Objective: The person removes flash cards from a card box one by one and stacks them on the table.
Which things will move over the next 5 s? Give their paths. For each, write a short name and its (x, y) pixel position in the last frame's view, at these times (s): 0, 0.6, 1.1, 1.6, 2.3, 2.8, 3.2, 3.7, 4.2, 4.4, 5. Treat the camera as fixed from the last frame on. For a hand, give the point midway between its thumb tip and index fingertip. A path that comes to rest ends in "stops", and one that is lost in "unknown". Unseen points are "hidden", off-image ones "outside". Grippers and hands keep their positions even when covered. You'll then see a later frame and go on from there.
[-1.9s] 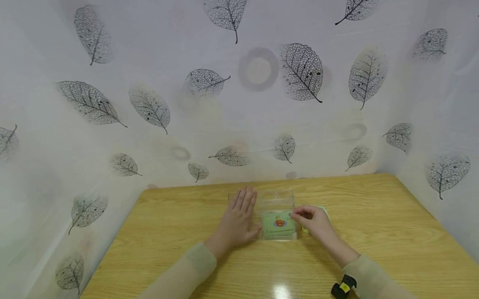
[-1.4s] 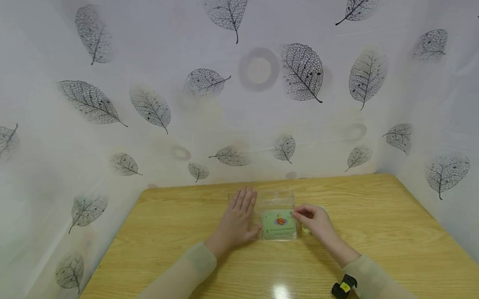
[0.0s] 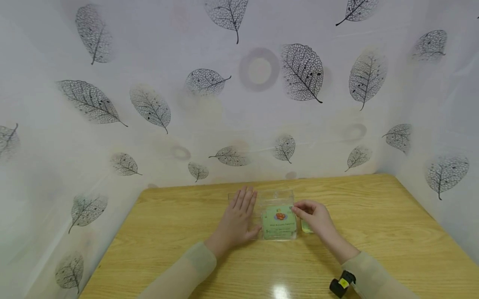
green Mid-Autumn Festival flash card: (281, 218) (283, 215) (287, 213) (292, 212) (299, 211) (303, 209) (306, 208) (312, 208) (315, 212) (316, 214) (316, 217)
right hand: (292, 209) (295, 205) (299, 203) (303, 202) (311, 199) (315, 198) (318, 197) (324, 198) (327, 201) (328, 202) (327, 206)

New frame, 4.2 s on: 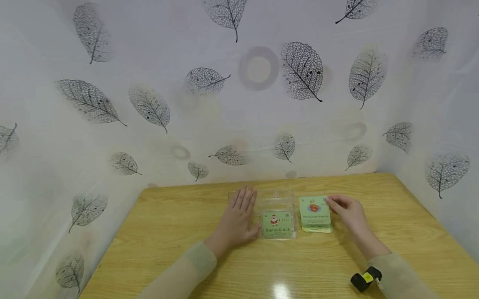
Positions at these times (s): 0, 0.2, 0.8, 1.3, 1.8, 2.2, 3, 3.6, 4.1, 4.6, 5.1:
green Mid-Autumn Festival flash card: (315, 211) (316, 213) (316, 216) (316, 217) (316, 216) (315, 224) stops
right hand: (327, 200) (328, 201) (327, 205) (327, 206) (327, 206) (328, 206) (328, 205) (326, 203) (323, 202) (318, 202) (315, 202)

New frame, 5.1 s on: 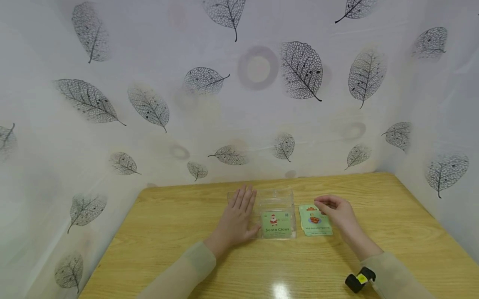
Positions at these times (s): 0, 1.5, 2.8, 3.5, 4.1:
right hand: (315, 202) (302, 205) (294, 214) stops

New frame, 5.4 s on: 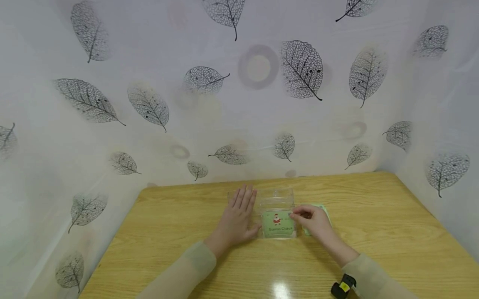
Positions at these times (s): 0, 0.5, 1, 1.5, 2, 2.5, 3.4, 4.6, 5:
green Santa Claus flash card: (279, 223) (280, 222) (280, 220) (281, 218) (282, 216) (285, 214) (294, 212) (303, 211) (306, 211)
right hand: (291, 216) (292, 213) (292, 212) (294, 210) (295, 208) (297, 206) (305, 202) (314, 199) (317, 199)

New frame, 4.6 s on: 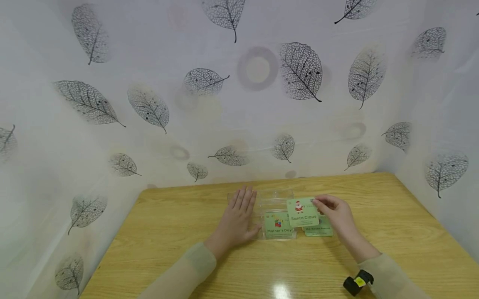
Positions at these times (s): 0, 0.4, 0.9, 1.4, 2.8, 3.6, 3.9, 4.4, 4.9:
green Santa Claus flash card: (303, 212) (306, 212) (309, 212) (313, 213) (315, 217) (314, 218) (315, 218) (316, 219) (314, 222)
right hand: (314, 200) (317, 200) (320, 200) (323, 201) (325, 206) stops

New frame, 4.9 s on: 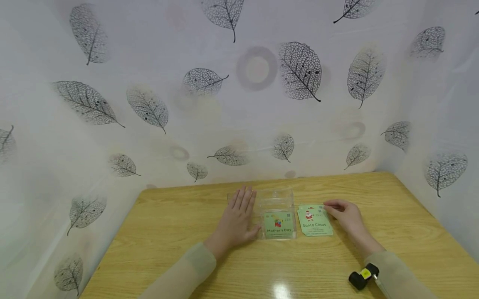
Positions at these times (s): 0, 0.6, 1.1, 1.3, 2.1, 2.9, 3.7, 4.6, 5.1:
right hand: (326, 206) (326, 205) (325, 205) (324, 205) (318, 205) (310, 206) (305, 208) (297, 214) (295, 216)

